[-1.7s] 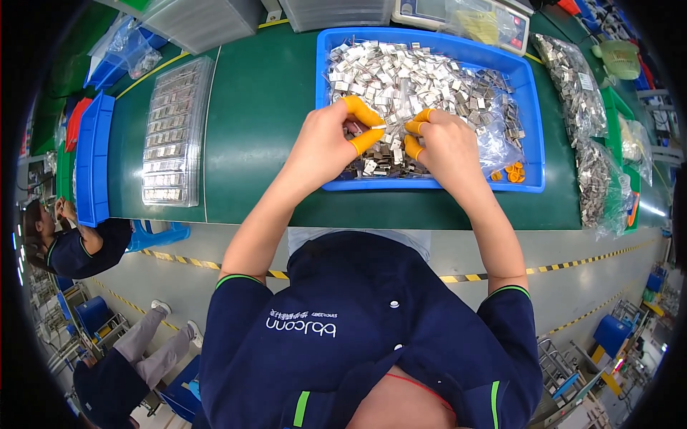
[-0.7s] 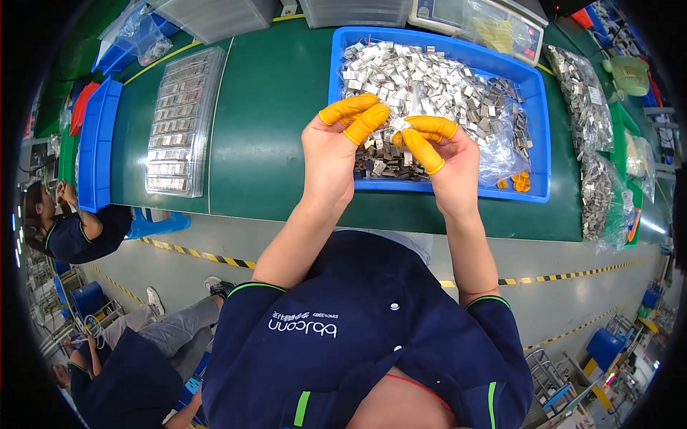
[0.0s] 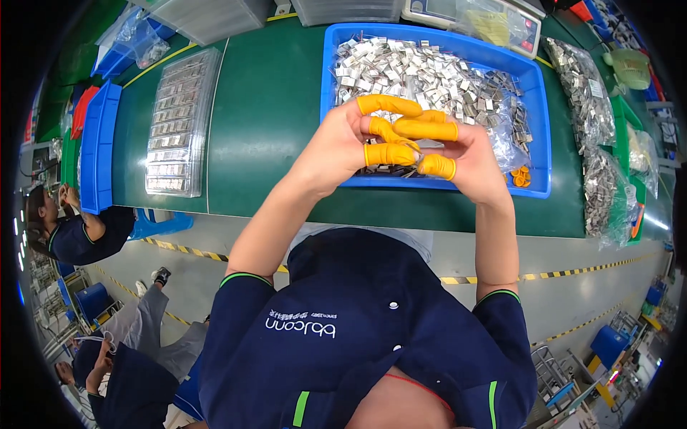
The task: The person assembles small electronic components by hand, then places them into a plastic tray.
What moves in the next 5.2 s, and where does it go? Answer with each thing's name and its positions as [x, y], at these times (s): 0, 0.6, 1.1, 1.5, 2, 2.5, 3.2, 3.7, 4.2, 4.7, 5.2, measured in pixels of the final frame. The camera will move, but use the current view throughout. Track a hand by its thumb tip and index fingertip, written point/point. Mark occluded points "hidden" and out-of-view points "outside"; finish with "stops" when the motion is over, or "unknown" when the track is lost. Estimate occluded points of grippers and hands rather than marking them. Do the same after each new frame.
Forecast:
small silver connector shell: hidden hidden hidden hidden [407, 113] [418, 114] [410, 128] [436, 124] hidden hidden hidden
small connector insert: hidden hidden hidden [408, 140] [397, 119] [391, 111] hidden hidden hidden hidden hidden
left hand: [410, 156]/[414, 110] [383, 133]/[385, 120] [394, 136]/[395, 123] [394, 138]/[396, 124] [388, 126]/[389, 107] [389, 123]/[383, 102] [395, 136]/[395, 120] [429, 132]/[420, 97] [378, 148]/[384, 136] [384, 125]/[378, 115] [370, 116]/[375, 100]
right hand: [420, 152]/[417, 127] [439, 117]/[438, 102] [438, 146]/[437, 133] [450, 123]/[451, 111] [418, 119]/[416, 105] [424, 128]/[426, 112] [420, 142]/[419, 121] [440, 130]/[439, 110] [436, 130]/[436, 112] [433, 133]/[430, 120] [433, 135]/[432, 122]

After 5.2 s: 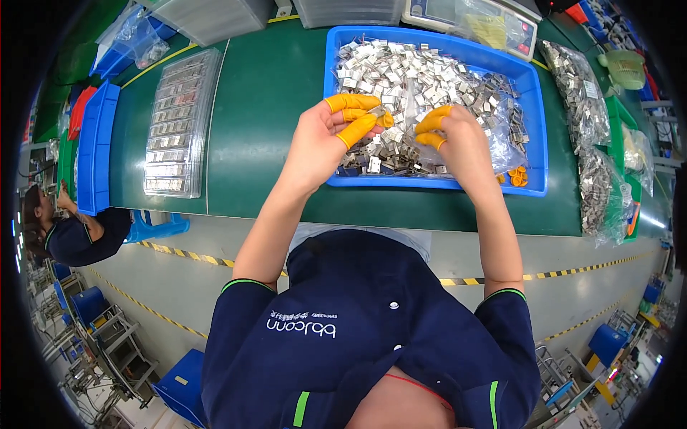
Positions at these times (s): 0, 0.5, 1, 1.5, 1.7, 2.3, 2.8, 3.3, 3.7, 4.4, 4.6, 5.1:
small silver connector shell: hidden [410, 127] [413, 140] [420, 180] [459, 105] hidden hidden hidden hidden hidden hidden hidden
small connector insert: [378, 112] [399, 126] [404, 137] hidden hidden hidden hidden hidden hidden hidden hidden hidden
small connector insert: hidden hidden hidden hidden hidden hidden [382, 115] [385, 107] [383, 106] [357, 103] [375, 114] hidden
small silver connector shell: hidden hidden hidden hidden hidden hidden hidden hidden hidden hidden [389, 112] [392, 142]
left hand: [370, 117]/[375, 102] [392, 133]/[394, 118] [395, 145]/[397, 129] [408, 188]/[416, 173] [389, 124]/[389, 106] [365, 132]/[361, 118] [374, 122]/[369, 103] [366, 113]/[377, 104] [375, 116]/[375, 96] [348, 113]/[346, 96] [363, 124]/[358, 106] [372, 142]/[369, 123]
right hand: [430, 136]/[429, 124] [424, 133]/[421, 116] [430, 150]/[426, 133] [420, 195]/[419, 165] [455, 131]/[458, 111] [410, 143]/[406, 135] [417, 118]/[414, 101] [409, 124]/[409, 102] [418, 113]/[418, 100] [417, 114]/[418, 101] [399, 117]/[403, 101] [402, 148]/[406, 133]

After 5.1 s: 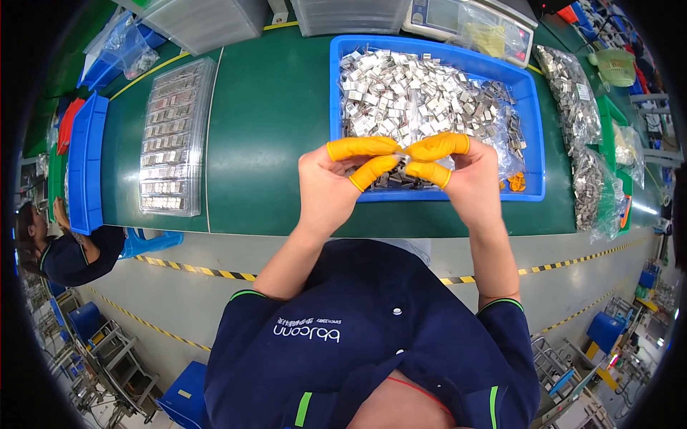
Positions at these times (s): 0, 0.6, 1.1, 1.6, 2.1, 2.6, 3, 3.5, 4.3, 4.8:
small silver connector shell: hidden hidden hidden [413, 125] [416, 132] [419, 144] [429, 153] [429, 150] [448, 124] hidden
small connector insert: hidden hidden hidden [405, 129] [403, 128] [410, 140] [420, 148] [414, 146] hidden hidden
left hand: [384, 158]/[381, 139] [395, 145]/[397, 132] [395, 157]/[399, 145] [398, 141]/[393, 117] [395, 136]/[395, 115] [399, 147]/[399, 128] [412, 154]/[414, 137] [405, 155]/[406, 135] [432, 142]/[434, 125] [380, 157]/[378, 145]
right hand: [414, 164]/[417, 149] [464, 110]/[475, 94] [447, 137]/[448, 122] [421, 135]/[423, 118] [432, 137]/[421, 123] [430, 154]/[427, 140] [440, 155]/[433, 138] [446, 150]/[440, 139] [458, 136]/[459, 121] [439, 149]/[438, 133]

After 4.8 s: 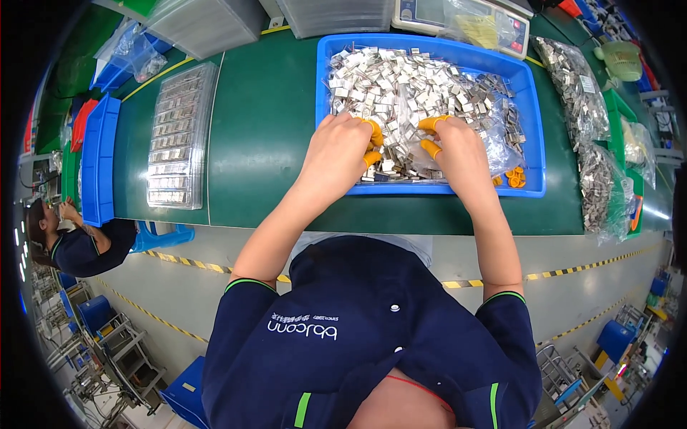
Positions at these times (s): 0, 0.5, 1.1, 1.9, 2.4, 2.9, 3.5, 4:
small silver connector shell: hidden hidden [381, 131] [387, 123] [395, 121] [395, 135] [427, 147] hidden
left hand: [371, 154]/[369, 141] [369, 148]/[373, 136] [371, 130]/[374, 108] [365, 128]/[370, 114] [367, 129]/[370, 109] [372, 145]/[371, 130] [411, 145]/[404, 114] [390, 156]/[398, 141]
right hand: [433, 145]/[431, 128] [438, 144]/[439, 130] [391, 140]/[391, 124] [391, 135]/[390, 119] [406, 133]/[403, 114] [407, 144]/[405, 126] [425, 149]/[420, 127] [451, 131]/[453, 116]

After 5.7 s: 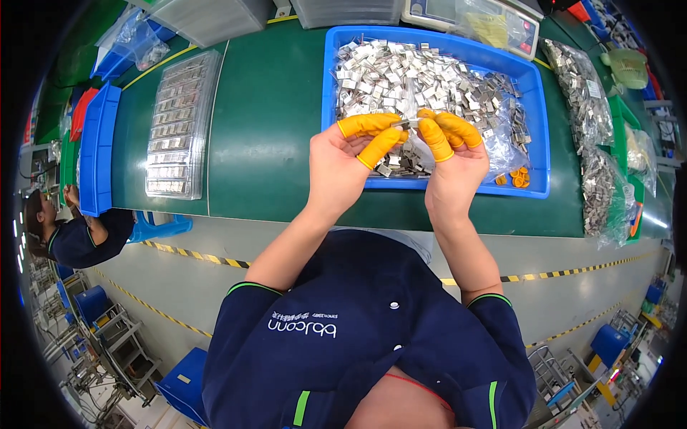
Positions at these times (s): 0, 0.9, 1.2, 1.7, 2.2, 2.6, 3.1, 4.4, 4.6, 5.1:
small silver connector shell: [413, 122] [429, 126] hidden hidden hidden hidden hidden hidden hidden hidden
small silver connector shell: hidden hidden hidden hidden hidden [390, 138] [396, 125] [419, 131] [423, 155] hidden
left hand: [394, 136]/[394, 120] [419, 132]/[425, 125] [389, 134]/[393, 120] [387, 149]/[388, 135] [363, 131]/[357, 110] [377, 139]/[376, 105] [373, 126]/[374, 110] [403, 138]/[404, 125] [410, 155]/[414, 146] [379, 141]/[379, 129]
right hand: [423, 128]/[434, 115] [435, 131]/[439, 116] [478, 105]/[486, 84] [433, 134]/[435, 124] [433, 141]/[431, 129] [403, 138]/[399, 121] [411, 125]/[407, 110] [427, 139]/[426, 122] [420, 155]/[416, 133] [460, 116]/[462, 97]

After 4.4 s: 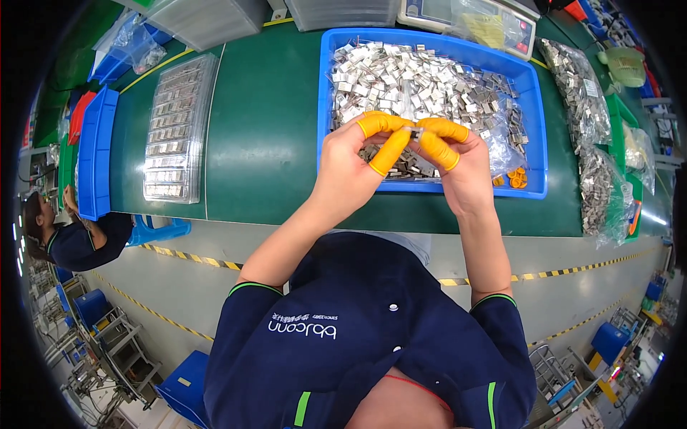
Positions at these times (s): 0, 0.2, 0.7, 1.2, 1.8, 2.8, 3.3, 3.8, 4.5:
small silver connector shell: [415, 133] [420, 158] hidden hidden hidden hidden hidden hidden hidden
small silver connector shell: hidden hidden hidden [419, 126] hidden hidden [379, 128] [378, 134] [388, 169]
left hand: [400, 140]/[400, 127] [406, 157]/[410, 148] [376, 144]/[376, 131] [378, 147]/[378, 131] [370, 163]/[372, 152] [342, 125]/[342, 108] [366, 140]/[365, 120] [349, 141]/[351, 122] [371, 171]/[372, 136]
right hand: [424, 141]/[422, 124] [416, 157]/[413, 135] [456, 117]/[458, 98] [430, 134]/[434, 124] [454, 132]/[442, 119] [437, 143]/[443, 131] [386, 135]/[386, 117] [392, 136]/[387, 119] [392, 173]/[393, 151]

